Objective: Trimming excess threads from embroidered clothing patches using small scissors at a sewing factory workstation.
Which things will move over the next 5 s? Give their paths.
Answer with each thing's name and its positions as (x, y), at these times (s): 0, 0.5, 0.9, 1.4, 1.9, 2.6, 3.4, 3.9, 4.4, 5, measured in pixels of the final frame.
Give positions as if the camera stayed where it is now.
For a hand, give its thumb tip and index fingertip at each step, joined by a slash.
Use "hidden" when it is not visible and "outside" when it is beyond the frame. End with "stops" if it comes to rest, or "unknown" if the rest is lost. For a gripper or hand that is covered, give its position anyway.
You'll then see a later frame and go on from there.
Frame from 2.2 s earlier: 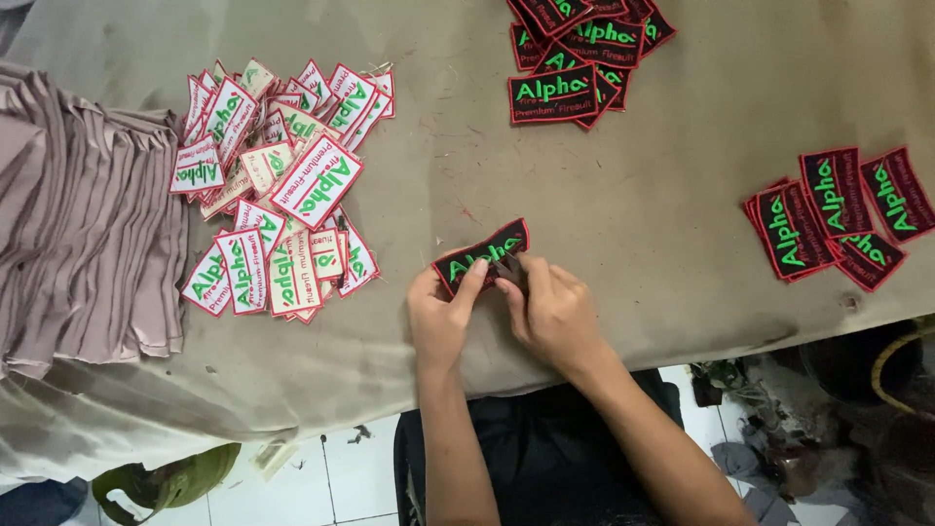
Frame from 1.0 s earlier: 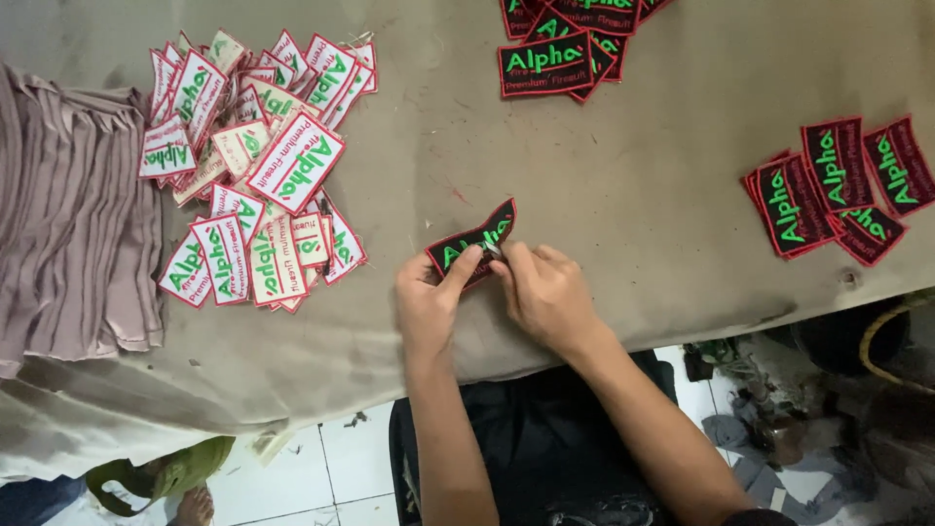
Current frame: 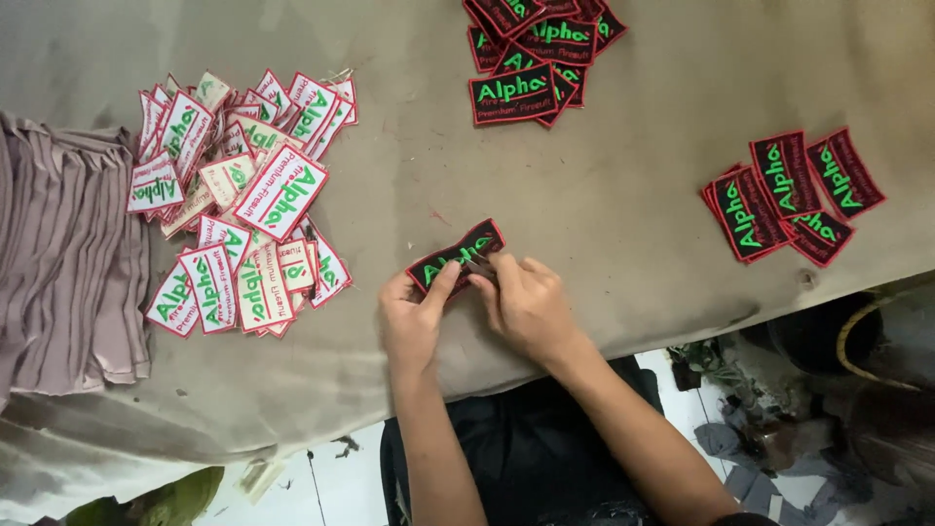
black Alpha patch with red border: (456, 257) (451, 263) (449, 266) (449, 259) (446, 258) (446, 268) (441, 269) (437, 271) (440, 268) (446, 286)

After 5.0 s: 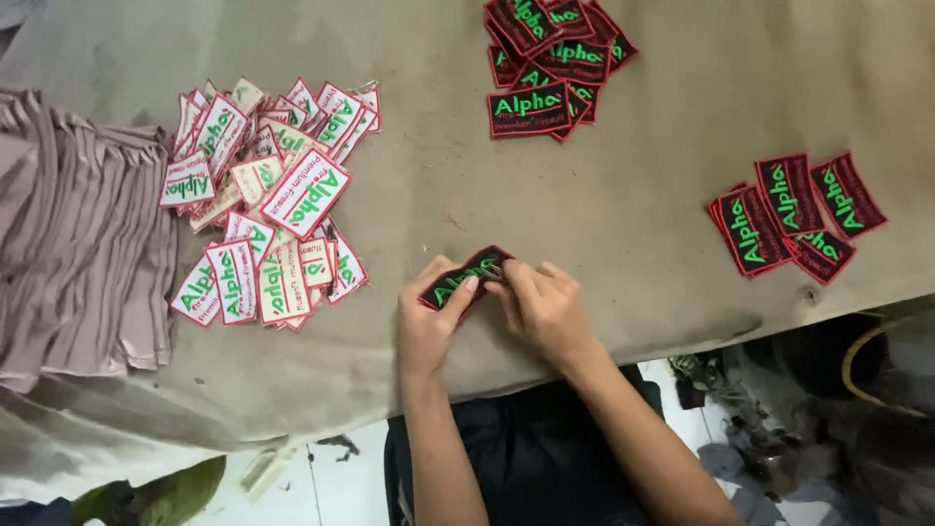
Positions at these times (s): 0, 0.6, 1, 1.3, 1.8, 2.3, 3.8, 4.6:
small thread snips: (495, 275) (499, 277) (492, 273) (501, 270) (537, 273) (609, 140) (768, 207) (528, 228)
black Alpha patch with red border: (466, 281) (469, 272) (462, 276) (460, 273) (478, 272) (539, 106) (597, 57) (597, 57)
black Alpha patch with red border: (847, 196) (847, 196) (847, 196) (847, 196) (847, 196) (847, 196) hidden (473, 236)
left hand: (480, 276)/(478, 284) (487, 272)/(485, 269) (477, 275)/(479, 281) (471, 274)/(464, 284) (498, 284)/(488, 301) (501, 298)/(504, 278) (504, 281)/(500, 256) (470, 257)/(433, 246)
right hand: (490, 281)/(499, 275) (490, 283)/(501, 269) (493, 282)/(499, 279) (499, 281)/(502, 280) (522, 265)/(521, 281) (593, 116)/(590, 155) (807, 243)/(829, 179) (507, 243)/(506, 219)

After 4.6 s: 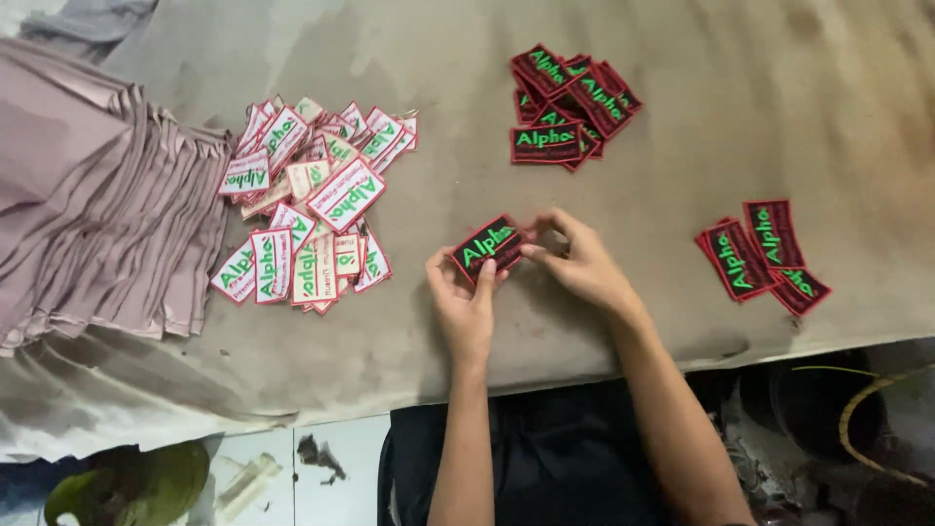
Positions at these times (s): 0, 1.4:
small thread snips: (544, 238) (534, 271)
black Alpha patch with red border: (491, 248) (511, 268)
left hand: (489, 261)/(457, 250) (515, 256)/(522, 252)
right hand: (524, 250)/(525, 230) (525, 279)/(535, 257)

